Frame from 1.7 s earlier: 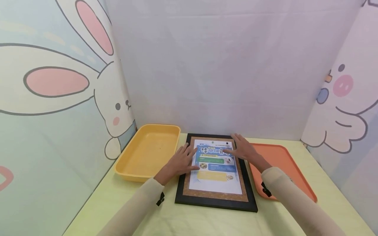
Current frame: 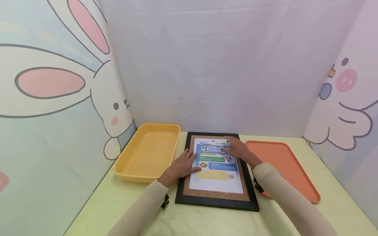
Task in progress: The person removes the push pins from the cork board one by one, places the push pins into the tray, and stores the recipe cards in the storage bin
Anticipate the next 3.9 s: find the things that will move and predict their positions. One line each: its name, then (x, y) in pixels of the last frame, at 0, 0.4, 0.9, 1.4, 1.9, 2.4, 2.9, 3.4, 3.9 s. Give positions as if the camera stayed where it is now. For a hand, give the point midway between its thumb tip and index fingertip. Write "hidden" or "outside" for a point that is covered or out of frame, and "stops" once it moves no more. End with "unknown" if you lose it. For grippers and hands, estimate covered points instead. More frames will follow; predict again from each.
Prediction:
right hand: (225, 144) (223, 144) (220, 144) (219, 144) (217, 143) stops

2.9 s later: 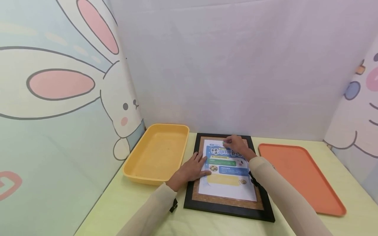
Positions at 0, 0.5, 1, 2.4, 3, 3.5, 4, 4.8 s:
small green push pin: (224, 143) (224, 143) (224, 143) (224, 144) (225, 144) (228, 143) (232, 142) (247, 141)
right hand: (225, 144) (225, 144) (225, 144) (225, 146) (226, 146) (228, 145) (232, 144) (249, 142)

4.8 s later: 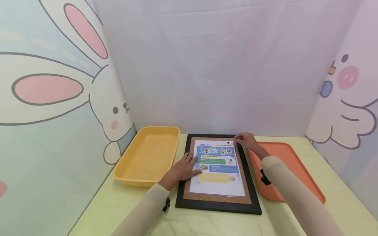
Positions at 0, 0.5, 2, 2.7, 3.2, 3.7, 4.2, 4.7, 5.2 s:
small green push pin: (234, 139) (244, 140) (247, 145) (248, 145) hidden hidden hidden hidden hidden
right hand: (236, 141) (246, 141) (251, 147) (251, 146) (248, 144) (242, 143) (237, 144) (232, 145) (231, 144)

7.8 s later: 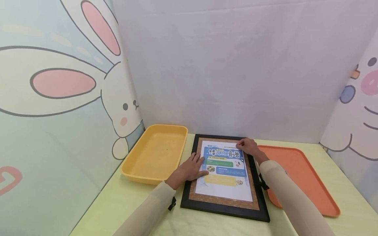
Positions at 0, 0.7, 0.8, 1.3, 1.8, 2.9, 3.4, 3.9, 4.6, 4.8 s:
black push pin: (237, 146) (237, 146) (237, 146) (238, 145) (238, 145) (248, 143) (254, 144) (257, 148) (261, 154) (261, 154)
right hand: (239, 148) (239, 148) (239, 148) (240, 148) (240, 148) (251, 146) (256, 146) (261, 151) (264, 156) (264, 156)

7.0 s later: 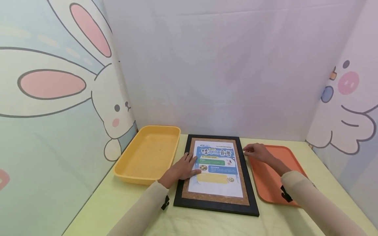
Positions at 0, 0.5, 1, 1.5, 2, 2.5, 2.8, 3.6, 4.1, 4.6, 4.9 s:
right hand: (246, 154) (243, 156) (240, 157) (236, 159) stops

